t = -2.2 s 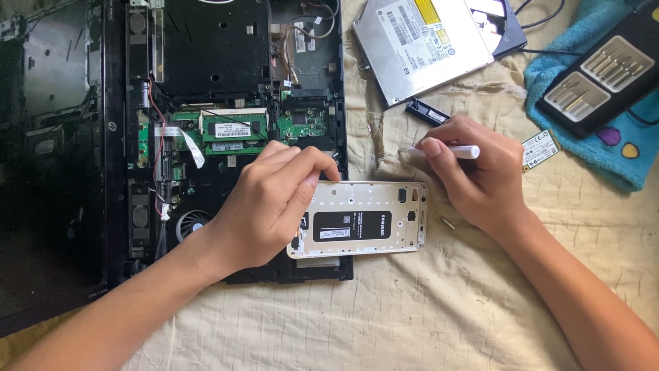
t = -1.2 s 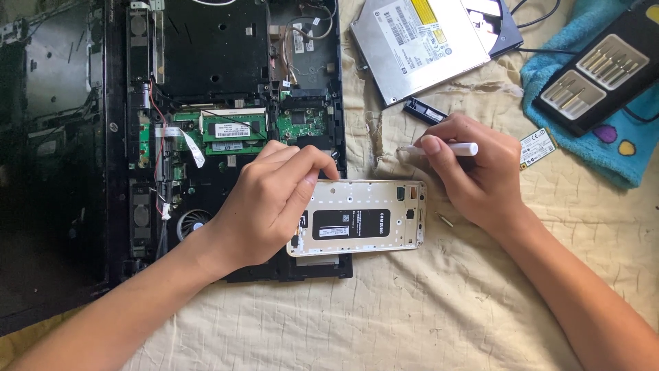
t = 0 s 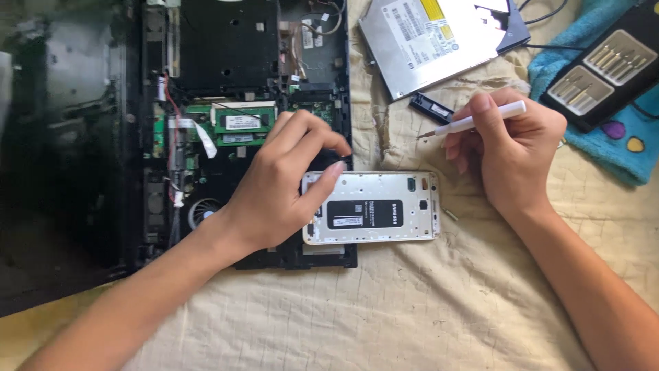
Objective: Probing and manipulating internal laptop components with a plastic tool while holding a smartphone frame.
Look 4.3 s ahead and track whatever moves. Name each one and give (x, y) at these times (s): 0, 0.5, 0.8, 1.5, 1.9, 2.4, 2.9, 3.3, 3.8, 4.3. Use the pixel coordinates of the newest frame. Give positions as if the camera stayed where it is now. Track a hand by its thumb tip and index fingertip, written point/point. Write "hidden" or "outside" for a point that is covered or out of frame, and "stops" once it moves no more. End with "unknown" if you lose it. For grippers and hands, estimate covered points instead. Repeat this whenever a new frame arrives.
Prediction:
Samsung smartphone frame: (370, 208) (384, 214) stops
white precision screwdriver: (472, 122) (475, 125) (478, 122) (478, 123) (471, 135) (462, 134) (473, 131) (474, 130) (478, 129) (485, 125)
left hand: (339, 165)/(343, 156) (427, 156)/(424, 132) (430, 148)/(422, 145) (407, 166)/(414, 114) (408, 166)/(402, 136) (408, 166)/(399, 138) (420, 154)/(411, 145) (422, 151)/(414, 142) (424, 149)/(417, 140) (426, 144)/(421, 135)
right hand: (477, 92)/(459, 123) (478, 96)/(459, 123) (478, 97)/(461, 126) (483, 96)/(459, 122) (465, 107)/(456, 137) (453, 108)/(449, 135) (472, 103)/(456, 132) (475, 101)/(458, 131) (482, 100)/(461, 128) (490, 94)/(467, 126)

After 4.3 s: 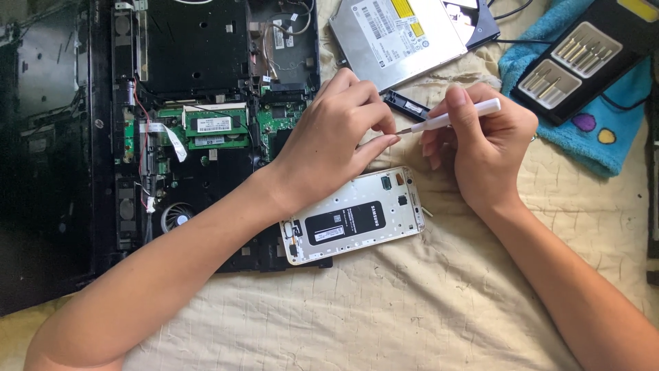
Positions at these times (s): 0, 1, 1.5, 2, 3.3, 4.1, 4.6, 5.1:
white precision screwdriver: (449, 120) (456, 111) (447, 116) (446, 120) (441, 120) (455, 119) (381, 69) (404, 72)
left hand: (395, 140)/(389, 132) (406, 115)/(393, 114) (408, 113)/(396, 111) (410, 122)/(401, 118) (450, 167)/(418, 30) (374, 279)/(379, 253) (359, 270)/(358, 239) (358, 266)/(353, 234)
right hand: (451, 88)/(433, 121) (439, 112)/(439, 108) (437, 110)/(433, 116) (439, 113)/(432, 119) (442, 112)/(436, 115) (413, 122)/(433, 121) (322, 86)/(351, 84) (353, 86)/(374, 76)

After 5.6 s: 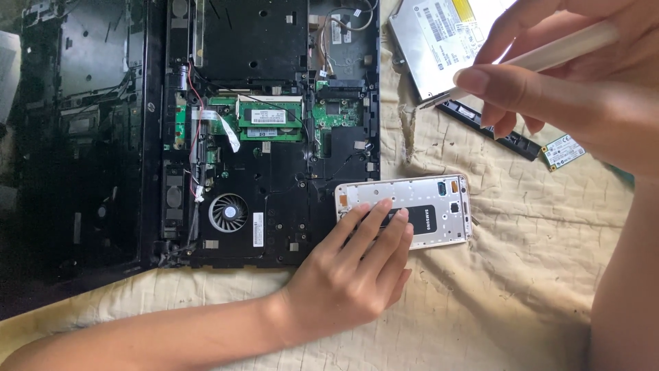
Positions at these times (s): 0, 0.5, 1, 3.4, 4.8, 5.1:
Samsung smartphone frame: (402, 214) (400, 215) (401, 215) (360, 165) stops
white precision screwdriver: (518, 67) (515, 68) (516, 64) (456, 181) (417, 184) (413, 182)
left hand: (413, 269)/(408, 235) (410, 269)/(407, 235) (410, 266)/(407, 235) (338, 204)/(374, 150) (365, 204)/(376, 158) (347, 199)/(344, 136)
right hand: (454, 79)/(471, 87) (453, 78)/(471, 84) (451, 72)/(471, 77) (408, 195)/(428, 196) (390, 198)/(389, 183) (398, 200)/(384, 172)

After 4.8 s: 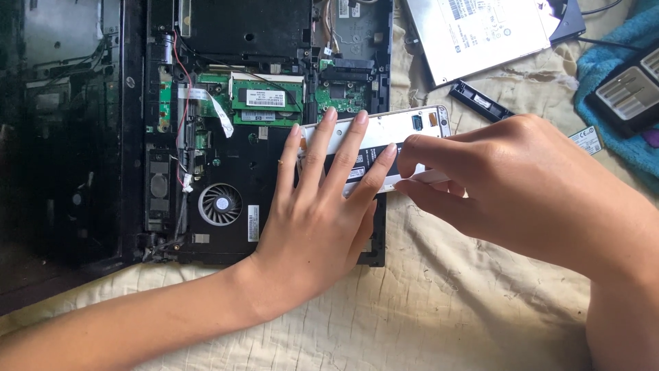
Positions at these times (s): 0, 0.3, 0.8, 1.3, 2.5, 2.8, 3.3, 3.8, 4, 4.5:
white precision screwdriver: (435, 177) (431, 176) (434, 177) (433, 179) (420, 169) hidden hidden hidden hidden hidden
left hand: (374, 197)/(390, 147) (354, 191)/(359, 122) (361, 204)/(339, 99) (365, 215)/(330, 59) (375, 207)/(312, 51) (373, 211)/(314, 50) stops
right hand: (405, 192)/(403, 176) (414, 195)/(399, 163) (421, 196)/(433, 173) (419, 195)/(425, 187) (418, 188)/(423, 177) (412, 172)/(443, 186) (416, 191)/(433, 187) (420, 190)/(439, 188) stops

